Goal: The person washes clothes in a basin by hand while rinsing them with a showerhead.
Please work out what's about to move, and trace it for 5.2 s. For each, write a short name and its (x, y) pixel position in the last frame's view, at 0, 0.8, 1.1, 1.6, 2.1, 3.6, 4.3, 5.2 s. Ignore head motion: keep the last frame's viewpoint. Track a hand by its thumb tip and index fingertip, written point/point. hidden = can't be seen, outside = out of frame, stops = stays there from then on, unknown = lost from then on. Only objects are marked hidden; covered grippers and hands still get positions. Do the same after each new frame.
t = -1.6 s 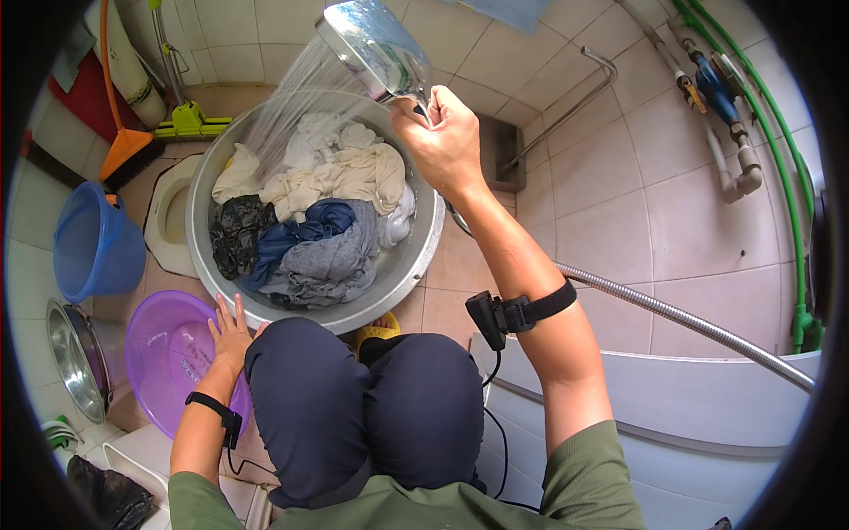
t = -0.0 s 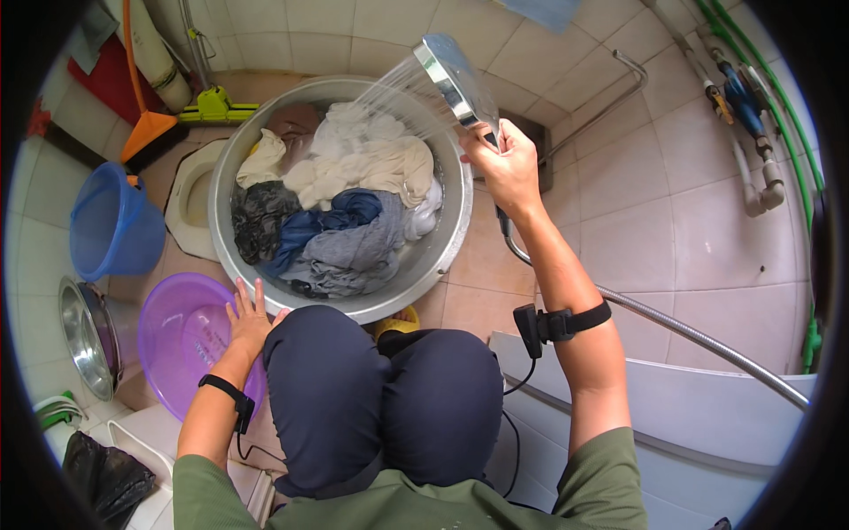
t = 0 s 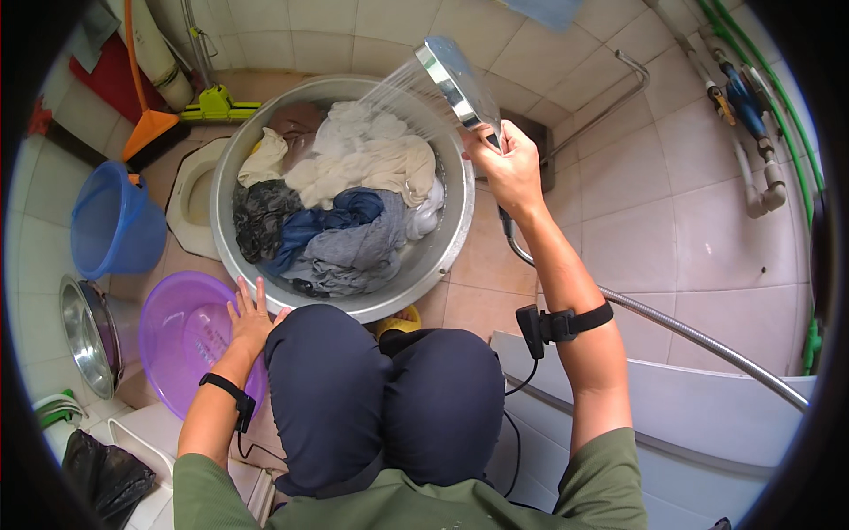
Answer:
chrome handheld showerhead: (460, 86) (450, 167) (450, 169) (455, 164) (472, 146) (457, 130) (451, 138) (454, 157)
right hand: (471, 138)/(479, 148) (479, 206)/(494, 205) (476, 207)/(492, 208) (478, 204)/(494, 206) (492, 189)/(510, 192) (488, 164)/(506, 165) (483, 172)/(499, 174) (478, 200)/(497, 203)

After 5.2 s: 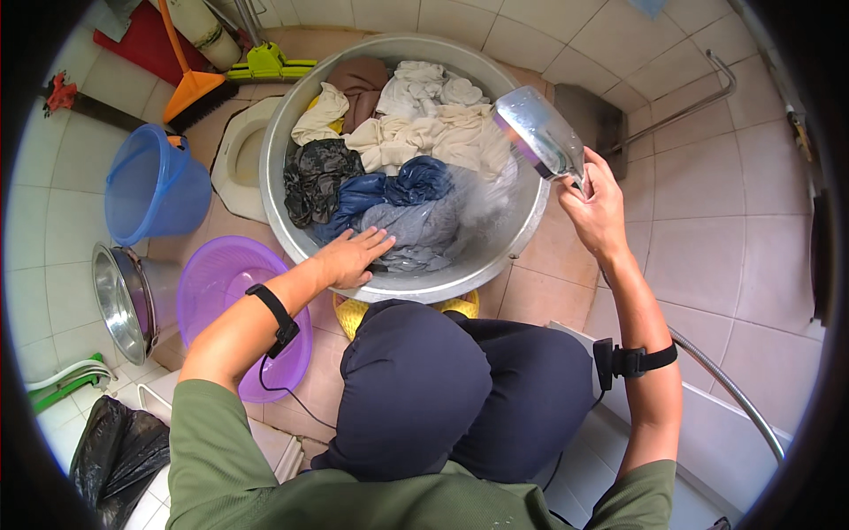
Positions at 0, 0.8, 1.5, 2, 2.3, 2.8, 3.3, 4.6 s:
chrome handheld showerhead: (541, 135) (545, 145) (552, 138) (566, 118) (570, 119) (535, 131) (535, 124) (519, 92)
grey garment: (414, 231) (425, 227) (430, 233) (430, 201) (414, 209) (411, 228) (408, 224) (409, 232)
dark blue garment: (386, 189) (386, 189) (386, 189) (386, 189) (386, 189) (386, 189) (386, 189) (367, 196)
left hand: (367, 276)/(393, 240) (425, 273)/(399, 250) (450, 218)/(407, 212) (418, 202)/(391, 202) (380, 200)/(345, 197) (397, 274)/(424, 212) (398, 260)/(429, 209) (402, 247)/(399, 199)
right hand: (564, 187)/(583, 193) (573, 193)/(588, 197) (580, 187)/(596, 193) (592, 174)/(610, 182) (594, 174)/(612, 183) (569, 181)/(589, 185) (567, 176)/(587, 182) (552, 139)/(574, 148)

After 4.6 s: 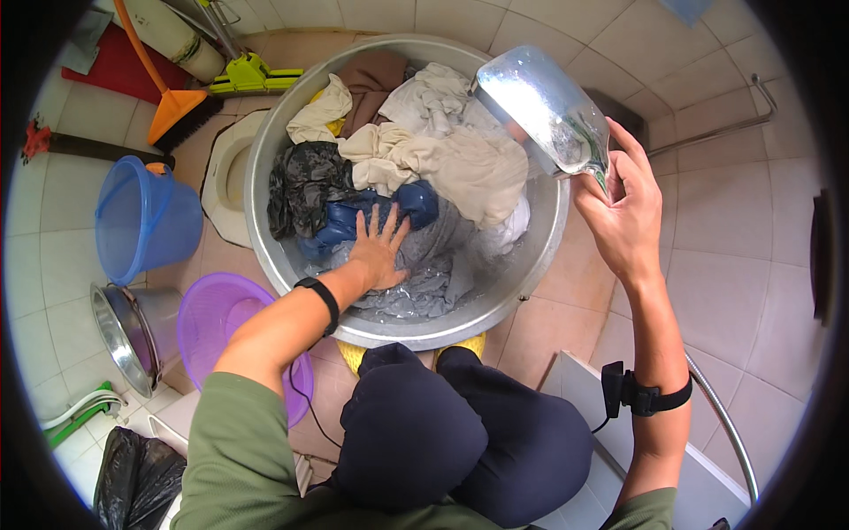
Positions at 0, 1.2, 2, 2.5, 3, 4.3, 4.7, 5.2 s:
chrome handheld showerhead: (547, 114) (620, 32) (605, 67) (695, 16) (633, 83) (615, 243) (525, 238) (530, 183)
grey garment: (414, 261) (423, 256) (423, 264) (396, 262) stops
dark blue garment: (369, 213) (359, 214) (361, 216) (370, 211) (377, 210) (354, 228) stops
left hand: (407, 272)/(404, 219) (398, 270)/(410, 204) (392, 277)/(407, 231) (331, 273)/(334, 235) (331, 249)/(329, 222) (351, 341)/(361, 304) (587, 389)/(585, 368) (602, 320)/(590, 313)
right hand: (586, 177)/(612, 192) (638, 114)/(654, 133) (629, 152)/(656, 176) (694, 126)/(708, 166) (642, 153)/(660, 179) (608, 324)/(624, 328) (561, 367)/(589, 345) (626, 163)/(603, 162)

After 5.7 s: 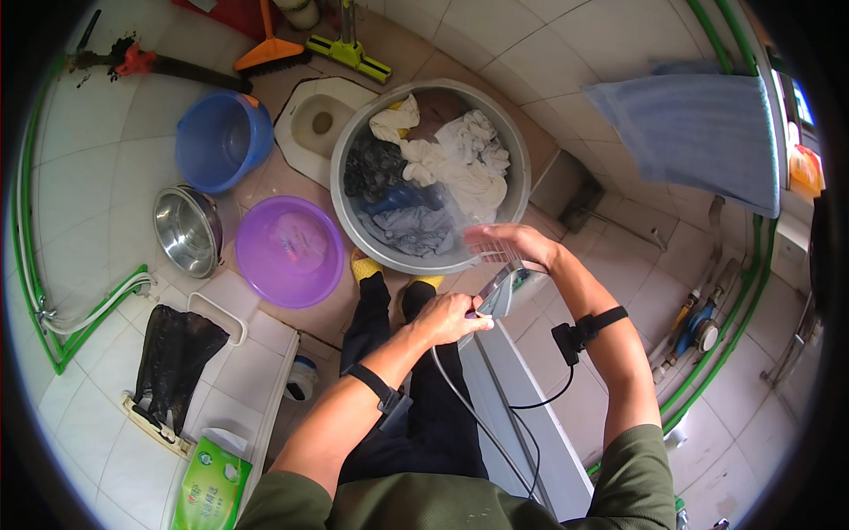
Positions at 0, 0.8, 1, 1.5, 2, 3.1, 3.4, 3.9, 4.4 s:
chrome handheld showerhead: (496, 295) (497, 293) (499, 292) (509, 292) (503, 291) (498, 237) (537, 237) (509, 266) (479, 261)
left hand: (492, 325)/(472, 318) (496, 319)/(474, 316) (496, 321)/(479, 311) (495, 324)/(490, 316) (490, 326)/(481, 323) (498, 286)/(505, 281) (482, 249)/(489, 230) (462, 219)/(467, 211) (437, 206)/(439, 199)
right hand: (485, 230)/(467, 233) (478, 246)/(466, 251) (488, 233)/(472, 239) (502, 218)/(474, 216) (476, 260)/(465, 232) (518, 272)/(499, 274) (558, 272)/(534, 282) (544, 294)/(528, 307) (521, 287)/(509, 296)

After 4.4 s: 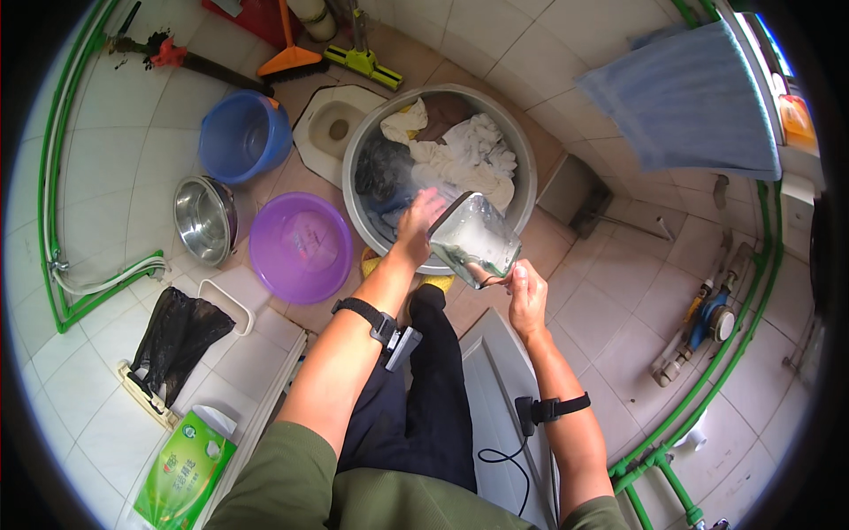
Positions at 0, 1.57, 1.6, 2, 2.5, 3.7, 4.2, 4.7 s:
chrome handheld showerhead: (476, 242) (583, 182) (580, 179) (568, 156) (538, 172) (622, 284) (688, 317) (683, 338)
left hand: (436, 192)/(441, 189) (299, 247)/(295, 237) (297, 251)/(293, 240) (296, 264)/(294, 252) (289, 276)/(287, 265) (262, 287)/(263, 271) (223, 312)/(223, 296) (247, 263)/(247, 245)
right hand: (518, 267)/(508, 280) (594, 229)/(564, 235) (592, 225)/(563, 232) (582, 205)/(554, 216) (561, 215)/(529, 233) (624, 325)/(592, 325) (685, 369)/(643, 367) (680, 393)/(640, 381)

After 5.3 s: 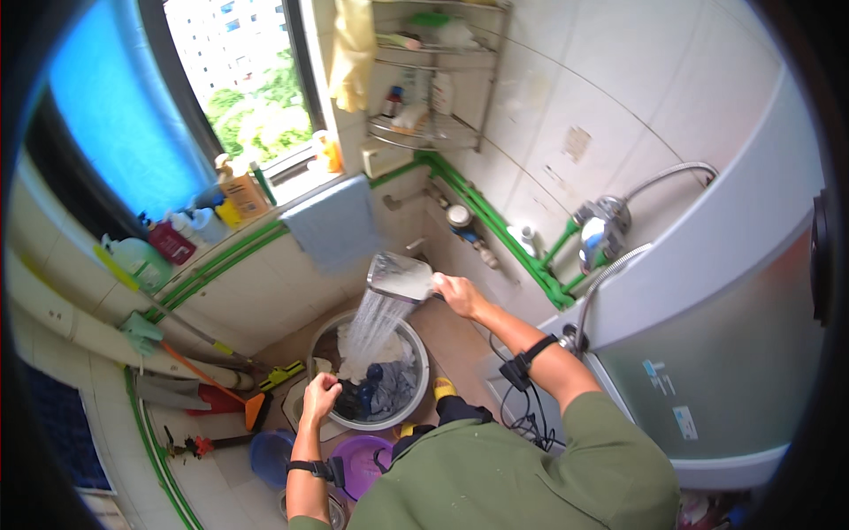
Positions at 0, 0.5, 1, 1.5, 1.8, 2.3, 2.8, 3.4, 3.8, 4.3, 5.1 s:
chrome handheld showerhead: (403, 278) (409, 292) (401, 291) (391, 291) (358, 303) (376, 237) (464, 168) (441, 138) (437, 145) (438, 145) (386, 147)
left hand: (340, 387)/(335, 383) (437, 302)/(446, 302) (424, 299)/(428, 298) (414, 300)/(422, 298) (378, 304)/(392, 302) (359, 320)/(371, 315) (315, 426)/(321, 423) (337, 462)/(341, 457) (344, 460)/(346, 457) (346, 452)/(349, 449) (344, 469)/(334, 464)
right hand: (437, 276)/(437, 288) (442, 291)/(446, 292) (556, 260)/(561, 261) (581, 258)/(572, 259) (437, 310)/(445, 303) (432, 278)/(450, 287) (490, 205)/(503, 218) (464, 150)/(475, 164) (455, 146)/(465, 157) (454, 151)/(468, 162) (412, 225)/(406, 215)

